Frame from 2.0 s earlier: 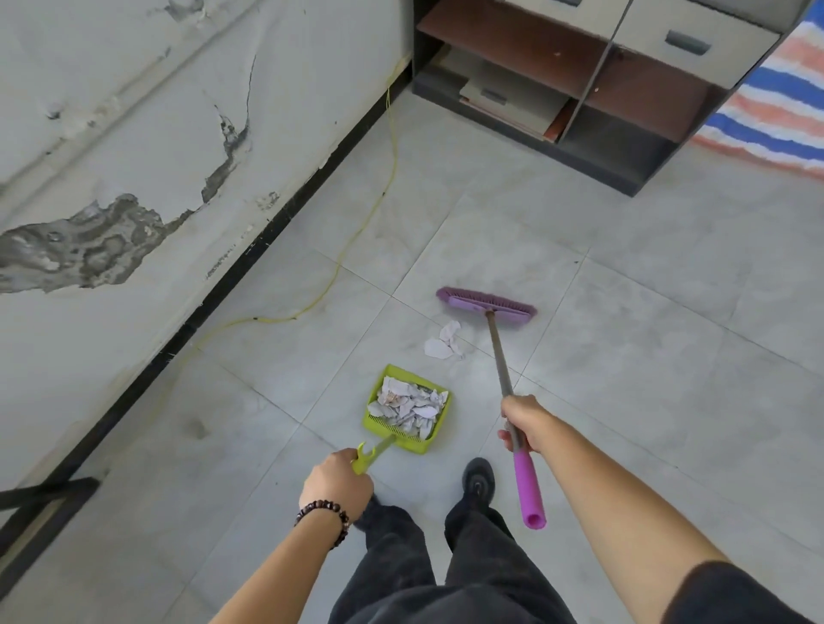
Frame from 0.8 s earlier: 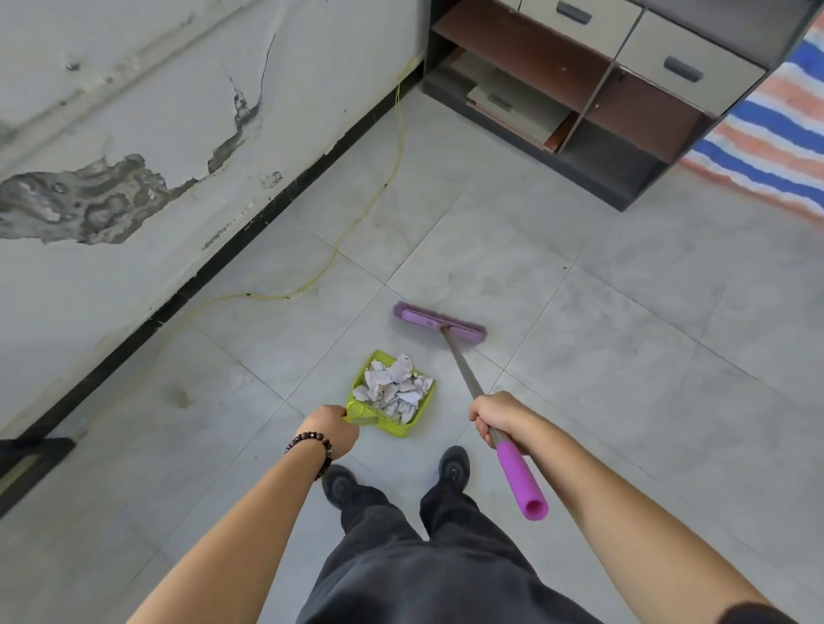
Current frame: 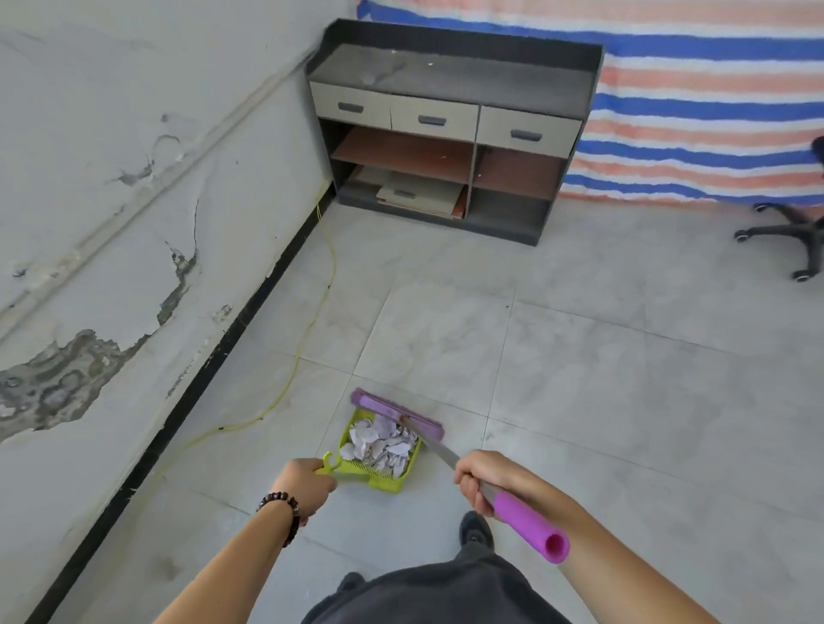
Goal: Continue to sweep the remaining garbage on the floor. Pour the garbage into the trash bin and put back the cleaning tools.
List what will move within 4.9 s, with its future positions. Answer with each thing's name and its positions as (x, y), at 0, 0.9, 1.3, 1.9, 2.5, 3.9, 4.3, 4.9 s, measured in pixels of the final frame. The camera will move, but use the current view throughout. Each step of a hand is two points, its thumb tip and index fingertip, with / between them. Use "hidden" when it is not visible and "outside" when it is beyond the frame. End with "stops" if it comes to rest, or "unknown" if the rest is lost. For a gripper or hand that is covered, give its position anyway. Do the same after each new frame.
green long-handled dustpan: (372, 472) (584, 616) outside outside hidden hidden hidden hidden
purple broom with metal handle: (444, 453) outside outside hidden hidden hidden hidden hidden
pile of white paper scraps: (380, 445) outside outside hidden hidden hidden hidden hidden
left hand: (324, 487)/(336, 481) (498, 613)/outside outside outside unknown
right hand: (460, 486)/(467, 480) outside outside unknown

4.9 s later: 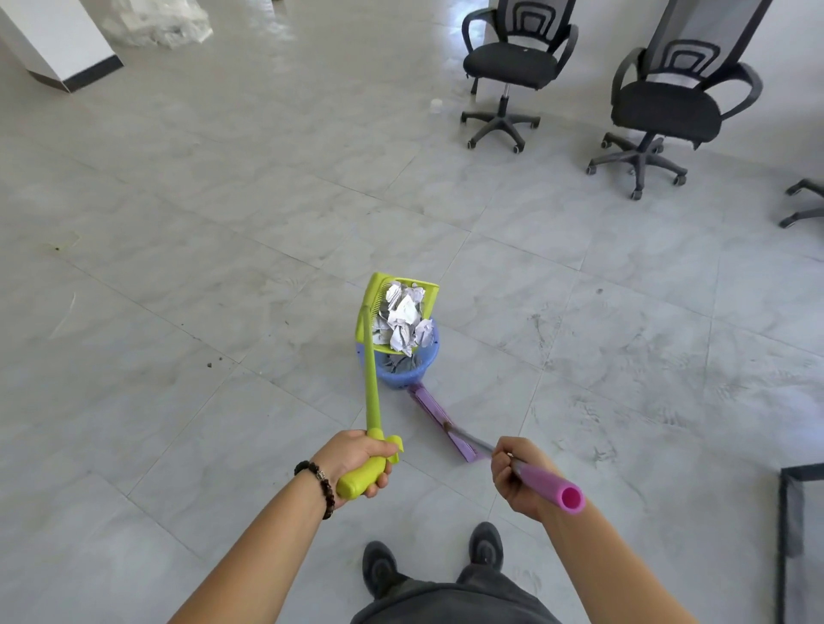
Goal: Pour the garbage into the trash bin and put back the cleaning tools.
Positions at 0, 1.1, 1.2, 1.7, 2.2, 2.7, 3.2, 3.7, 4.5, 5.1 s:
green long-handled dustpan: (372, 322) (365, 324) (370, 318) (364, 328) (368, 325) (383, 334) (366, 335) (333, 302) (335, 435) (425, 432)
purple broom with metal handle: (479, 443) (479, 451) (480, 451) (480, 454) (473, 461) (472, 468) (473, 481) (473, 474) (511, 388) (500, 424)
pile of white paper scraps: (403, 319) (388, 326) (394, 325) (393, 343) (391, 343) (393, 353) stops
left hand: (399, 452)/(399, 453) (381, 483)/(377, 483) (376, 492)/(374, 489) (377, 497)/(374, 499) (365, 514)/(363, 511) (361, 524)/(359, 521) (362, 538)/(362, 529) (370, 508)/(366, 506) (366, 484)/(364, 486) (413, 458)/(411, 462)
right hand: (492, 455)/(497, 453) (494, 468)/(498, 465) (495, 466)/(499, 463) (489, 469)/(495, 467) (489, 484)/(492, 481) (482, 493)/(481, 491) (483, 504)/(487, 505) (483, 489)/(479, 489) (510, 417)/(510, 416) (522, 470)/(517, 476)

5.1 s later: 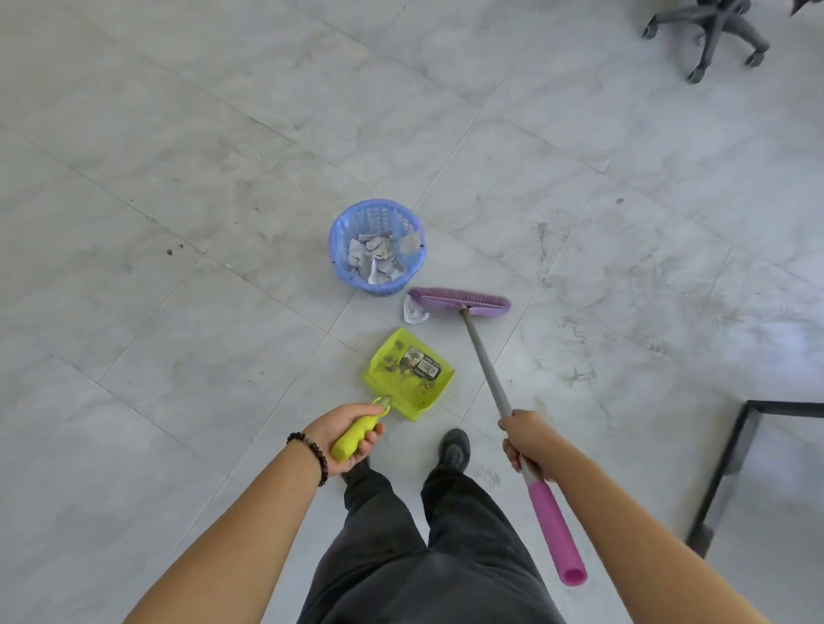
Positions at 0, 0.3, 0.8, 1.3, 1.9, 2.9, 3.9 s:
green long-handled dustpan: (402, 383) (396, 392) (368, 398) (335, 423) (206, 255) (320, 246) (319, 247)
purple broom with metal handle: (491, 376) (494, 401) (454, 397) (459, 414) (459, 412) (466, 416) (455, 410)
small clump of white paper scraps: (416, 310) (394, 349) (363, 371) (329, 392) (230, 200) (363, 253) (368, 262)
left hand: (385, 412)/(382, 417) (378, 413)/(372, 413) (352, 420)/(350, 425) (330, 447)/(334, 452) (314, 472)/(308, 461) (311, 501)/(304, 481) (297, 499)/(299, 486)
right hand: (508, 430)/(501, 434) (526, 445)/(524, 451) (471, 442)/(469, 451) (482, 444)/(486, 450) (466, 421)/(462, 411) (471, 428)/(467, 421) (464, 426)/(459, 417)

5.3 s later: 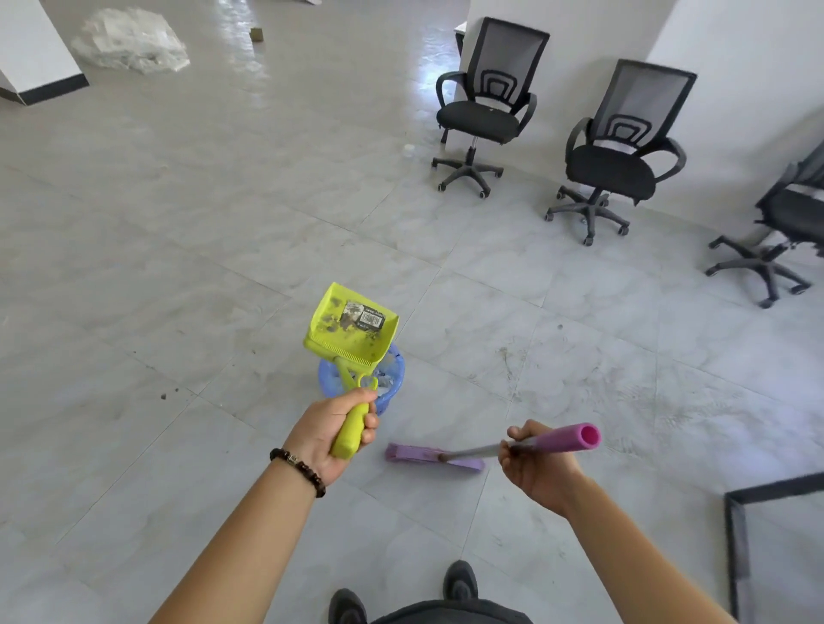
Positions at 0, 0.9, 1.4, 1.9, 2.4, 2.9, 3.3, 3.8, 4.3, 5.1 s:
green long-handled dustpan: (350, 341) (674, 271) (757, 211) outside outside outside outside outside outside outside
purple broom with metal handle: (483, 450) (736, 336) outside outside outside outside outside outside outside outside
left hand: (379, 395)/(374, 396) (675, 274)/(673, 272) (745, 229)/(753, 220) outside outside outside outside outside outside outside
right hand: (513, 439)/(515, 438) (745, 301)/(750, 314) outside outside outside outside outside outside outside outside

